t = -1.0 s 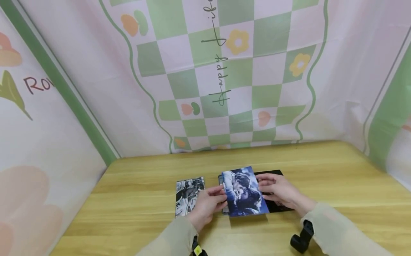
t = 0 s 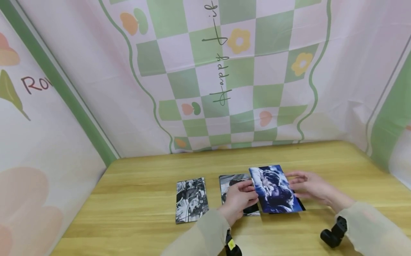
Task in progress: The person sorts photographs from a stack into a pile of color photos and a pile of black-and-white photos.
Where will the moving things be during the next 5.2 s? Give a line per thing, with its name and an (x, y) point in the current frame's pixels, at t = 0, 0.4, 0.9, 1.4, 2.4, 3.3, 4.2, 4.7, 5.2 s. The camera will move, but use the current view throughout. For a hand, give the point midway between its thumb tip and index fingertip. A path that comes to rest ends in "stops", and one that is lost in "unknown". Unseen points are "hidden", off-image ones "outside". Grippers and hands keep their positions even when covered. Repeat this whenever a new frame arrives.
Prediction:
left hand: (265, 188) (269, 189) (267, 190) (265, 191) (267, 189) (257, 187) (220, 190) (196, 192) (181, 192)
right hand: (296, 182) (299, 184) (300, 183) (300, 182) (299, 183) (287, 181) (258, 182) (239, 182) (227, 185)

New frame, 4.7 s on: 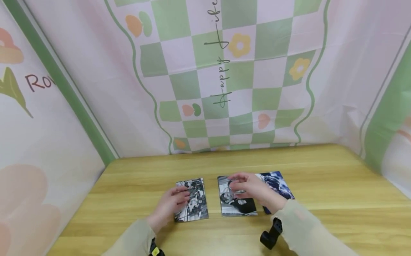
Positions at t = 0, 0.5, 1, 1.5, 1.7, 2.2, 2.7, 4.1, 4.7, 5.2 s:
black-and-white group scene photo: (193, 199) (193, 199) (193, 199) (193, 199) (193, 199) (193, 199) (194, 198) (200, 199) (216, 198) (230, 196)
left hand: (195, 191) (181, 192) (177, 191) (178, 192) (179, 192) (180, 193) (180, 193) (189, 199) (204, 196) (217, 193)
right hand: (238, 182) (226, 185) (218, 189) (215, 191) (215, 192) (214, 192) (215, 192) (219, 191) (235, 189) (247, 189)

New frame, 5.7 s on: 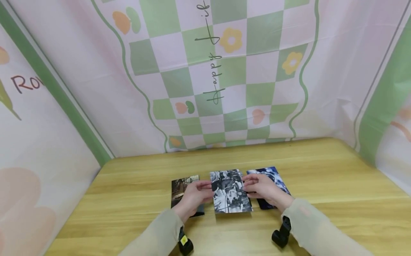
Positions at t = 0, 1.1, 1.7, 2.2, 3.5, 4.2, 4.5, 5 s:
left hand: (222, 187) (227, 191) (227, 191) (227, 191) (211, 190) (192, 192) (186, 192) (181, 195)
right hand: (251, 183) (253, 186) (253, 186) (254, 185) (241, 188) (228, 191) (224, 191) (216, 194)

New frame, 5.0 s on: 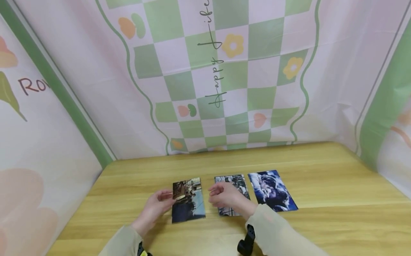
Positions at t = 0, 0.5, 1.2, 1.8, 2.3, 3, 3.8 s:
right hand: (218, 196) (212, 196) stops

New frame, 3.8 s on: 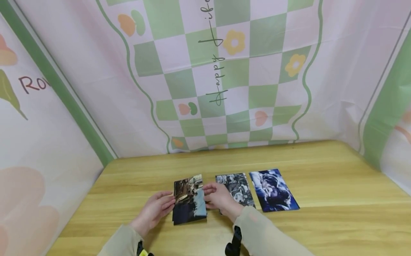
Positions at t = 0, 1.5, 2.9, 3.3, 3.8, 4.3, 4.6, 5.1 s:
brown and sky-blue color photo: (190, 198) (196, 197) (246, 190) (261, 188) (272, 187) stops
left hand: (180, 195) (188, 193) (237, 187) (251, 185) (261, 184) stops
right hand: (210, 194) (218, 190) (267, 184) (282, 183) (293, 184) stops

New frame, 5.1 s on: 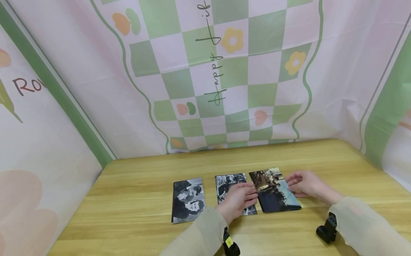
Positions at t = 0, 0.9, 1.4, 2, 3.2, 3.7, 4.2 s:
left hand: (262, 186) (261, 186) (247, 187) (227, 190) (179, 190) (174, 195) (175, 196)
right hand: (296, 184) (291, 181) (276, 183) (254, 185) (225, 188) (219, 193) (215, 196)

